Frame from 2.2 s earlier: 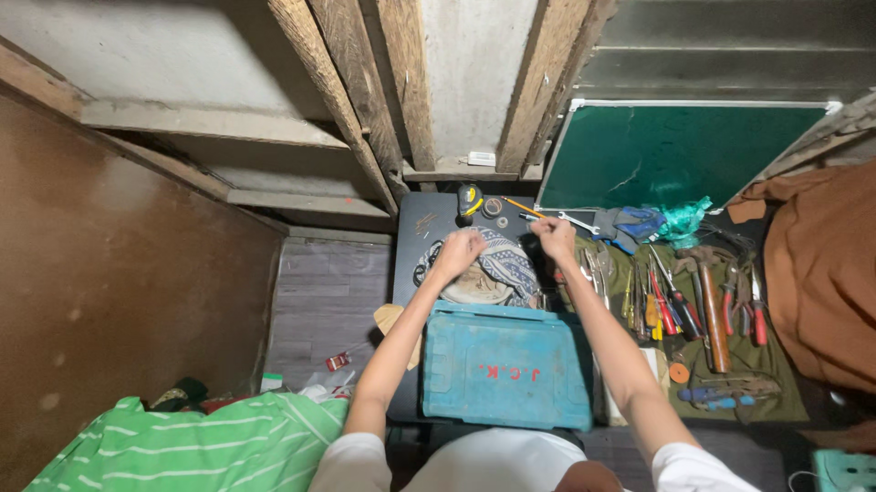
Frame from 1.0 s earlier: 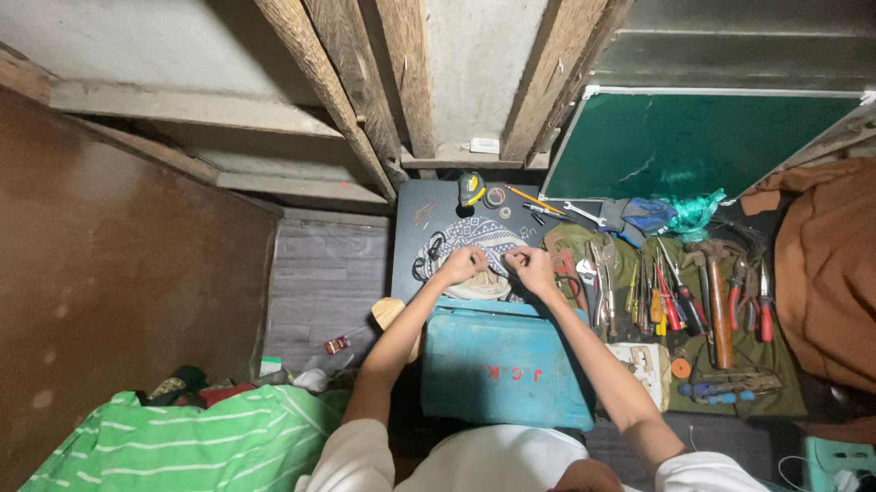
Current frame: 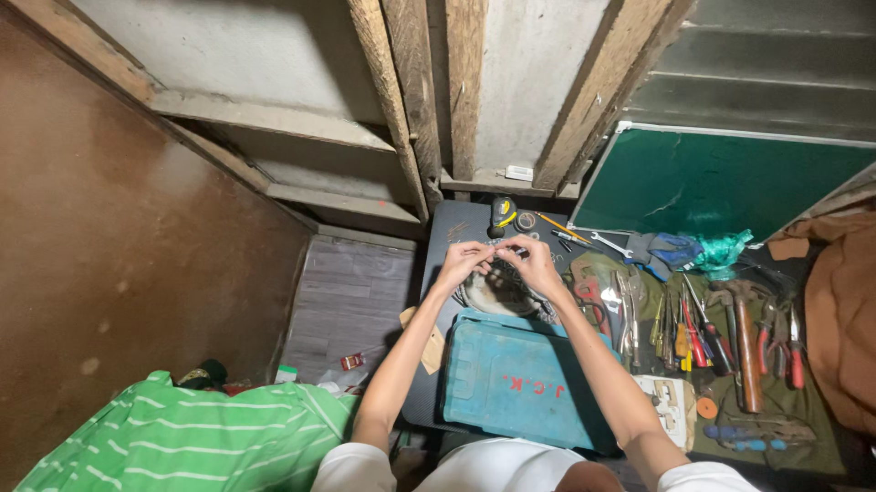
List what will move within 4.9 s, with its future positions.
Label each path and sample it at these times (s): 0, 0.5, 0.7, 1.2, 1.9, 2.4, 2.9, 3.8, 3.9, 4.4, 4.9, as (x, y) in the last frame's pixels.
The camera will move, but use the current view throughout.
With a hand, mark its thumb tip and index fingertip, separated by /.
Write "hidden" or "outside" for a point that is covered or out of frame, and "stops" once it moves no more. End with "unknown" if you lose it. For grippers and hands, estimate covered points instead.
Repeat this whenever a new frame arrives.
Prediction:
left hand: (489, 251)/(492, 253) (450, 240)/(449, 234) (454, 243)/(452, 239) (459, 237)/(456, 234) (438, 237)/(435, 235) (488, 236)/(489, 231) (451, 232)/(447, 230) (471, 247)/(471, 246) (497, 279)/(499, 274) (508, 296)/(514, 286) (500, 298)/(520, 274)
right hand: (500, 252)/(500, 246) (540, 286)/(542, 280) (559, 295)/(560, 290) (535, 262)/(536, 258) (506, 237)/(509, 234) (498, 233)/(500, 226) (523, 254)/(526, 249) (550, 282)/(551, 279) (529, 284)/(524, 280) (534, 310)/(524, 306) (540, 308)/(535, 272)

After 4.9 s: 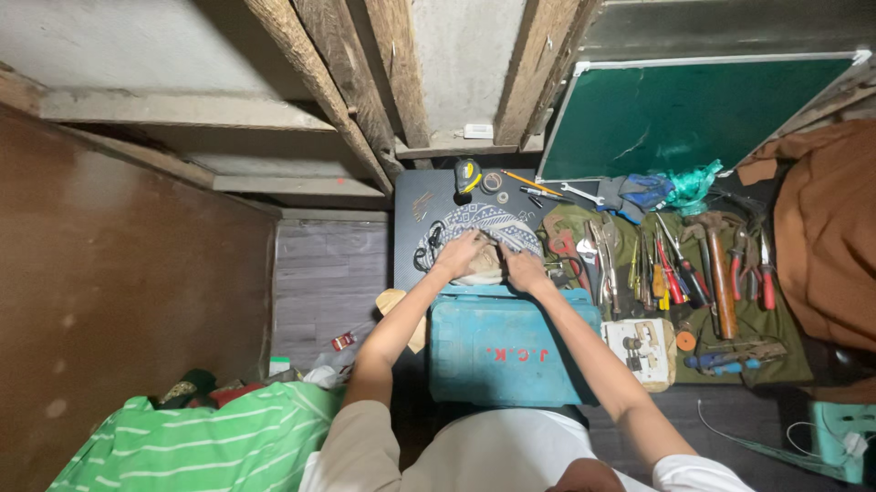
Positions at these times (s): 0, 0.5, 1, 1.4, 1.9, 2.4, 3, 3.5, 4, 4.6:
left hand: (471, 271)/(488, 243) (441, 255)/(460, 218) (457, 252)/(472, 217) (447, 262)/(467, 240) (464, 228)/(462, 224) (467, 234)/(466, 228) (477, 242)/(480, 242) (489, 220)/(488, 216) (497, 206)/(495, 194) (459, 235)/(457, 231)
right hand: (512, 274)/(502, 239) (492, 258)/(506, 217) (490, 231)/(490, 228) (479, 239)/(483, 239) (522, 194)/(522, 195) (505, 198)/(513, 200) (543, 228)/(549, 230) (546, 227)/(543, 226) (517, 201)/(517, 200) (500, 191)/(504, 195)

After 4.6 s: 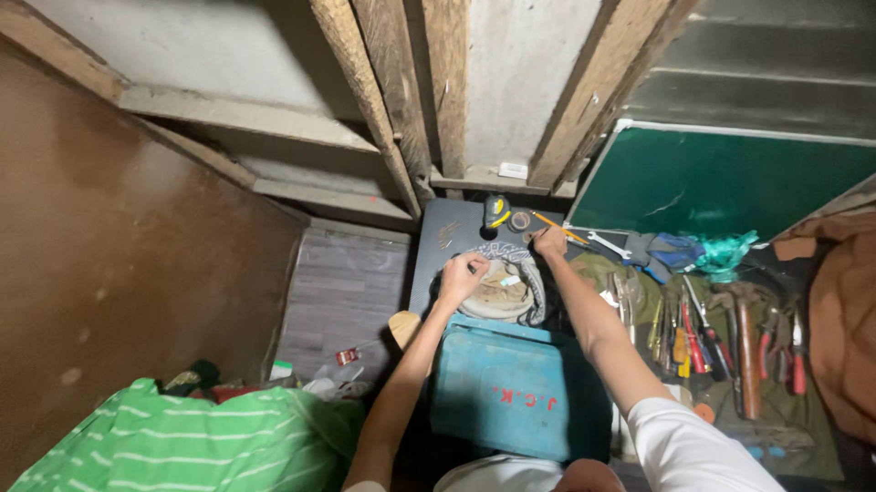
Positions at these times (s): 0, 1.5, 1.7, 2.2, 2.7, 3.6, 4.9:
small white block: (509, 282) (509, 282) (509, 282) (509, 282) (529, 291) (582, 315) hidden
left hand: (486, 266)/(485, 261) (458, 237)/(454, 236) (436, 238)/(434, 238) (444, 249)/(441, 248) (465, 277)/(461, 274) (558, 288)/(555, 284) (498, 276)/(498, 271)
right hand: (531, 228)/(535, 232) (530, 279)/(530, 277) (547, 295)/(547, 291) (516, 286)/(517, 284) (507, 277)/(506, 276) (592, 321)/(583, 316) (646, 379)/(649, 377)

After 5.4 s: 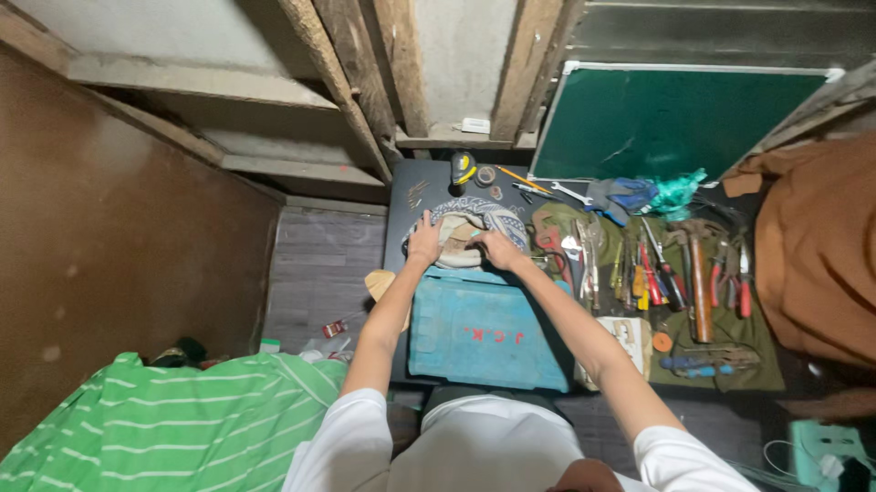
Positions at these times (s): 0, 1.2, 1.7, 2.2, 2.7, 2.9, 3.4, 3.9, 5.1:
left hand: (443, 248)/(444, 215) (433, 256)/(441, 219) (437, 241)/(445, 211) (436, 234)/(440, 200) (453, 237)/(455, 201) (445, 243)/(446, 206) (436, 248)/(445, 214) (447, 244)/(448, 223) (506, 239)/(507, 228)
right hand: (481, 247)/(468, 243) (475, 255)/(459, 215) (491, 252)/(481, 206) (490, 245)/(480, 199) (466, 220)/(463, 199) (465, 217)/(461, 212) (467, 231)/(465, 224) (491, 201)/(487, 201) (603, 325)/(606, 323)

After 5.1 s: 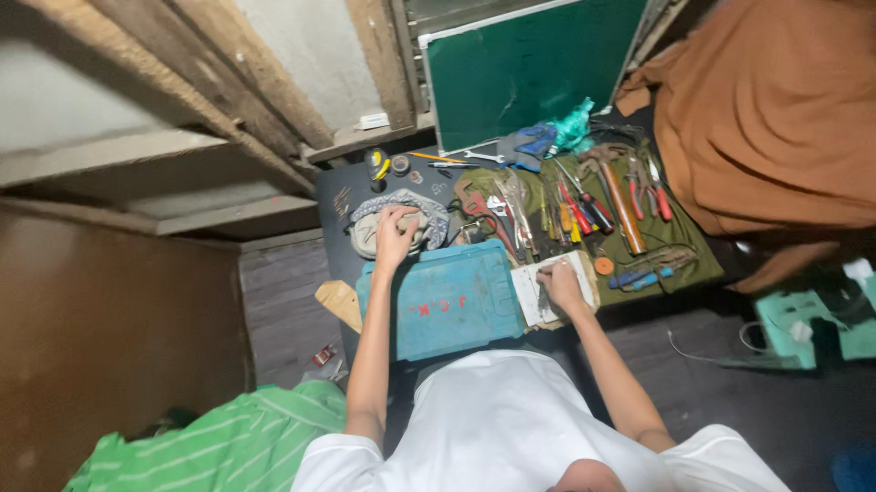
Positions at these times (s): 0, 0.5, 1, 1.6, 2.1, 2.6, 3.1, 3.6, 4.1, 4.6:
dark metal hardware piece: hidden hidden (529, 305) (529, 305) (528, 293) (535, 273) (401, 225) (383, 215) hidden hidden
left hand: (417, 221)/(416, 211) (374, 229)/(372, 221) (341, 235)/(375, 227) (412, 227)/(425, 223) (398, 228)/(414, 225) (366, 226)/(370, 225) (385, 233)/(382, 218) (371, 246)/(375, 221) (389, 241)/(381, 211) (407, 196)/(421, 193)
right hand: (536, 274)/(540, 272) (524, 277)/(526, 266) (580, 199)/(536, 195) (567, 211)/(540, 208) (520, 285)/(521, 276) (540, 257)/(540, 258) (405, 222)/(399, 220) (396, 232)/(396, 205) (404, 233)/(396, 224) (584, 174)/(543, 173)

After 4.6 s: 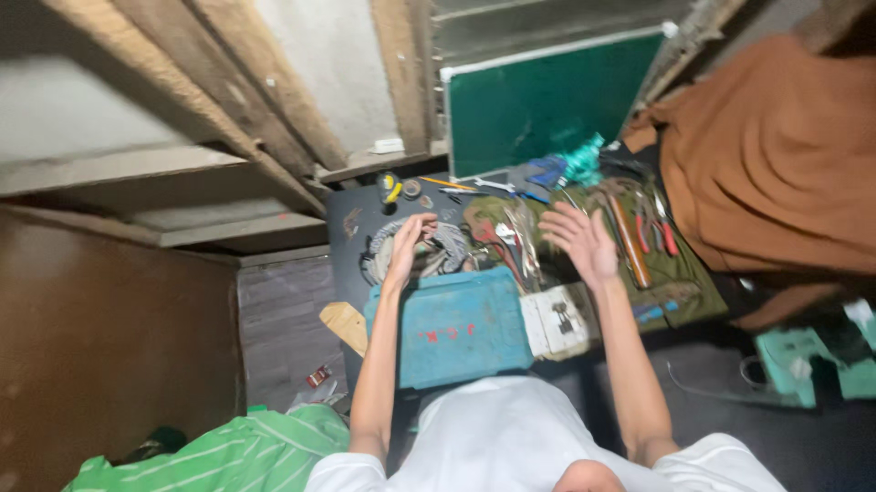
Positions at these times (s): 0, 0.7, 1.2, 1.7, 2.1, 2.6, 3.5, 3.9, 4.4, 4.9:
small white block: hidden hidden hidden hidden hidden hidden (507, 261) (431, 242) hidden hidden
left hand: (419, 224)/(432, 221) (497, 242)/(505, 244) (502, 257)/(498, 247) (433, 248)/(426, 246) (439, 237)/(421, 237) (444, 229)/(440, 229) (491, 264)/(492, 258) (430, 241)/(425, 242) (429, 234)/(428, 227) (499, 241)/(497, 243)
right hand: (597, 210)/(555, 207) (562, 309)/(561, 294) (550, 265)/(547, 257) (498, 244)/(488, 245) (590, 270)/(577, 274) (594, 291)/(595, 290) (512, 268)/(515, 260) (506, 259)/(504, 247) (595, 304)/(598, 295) (572, 330)/(567, 309)

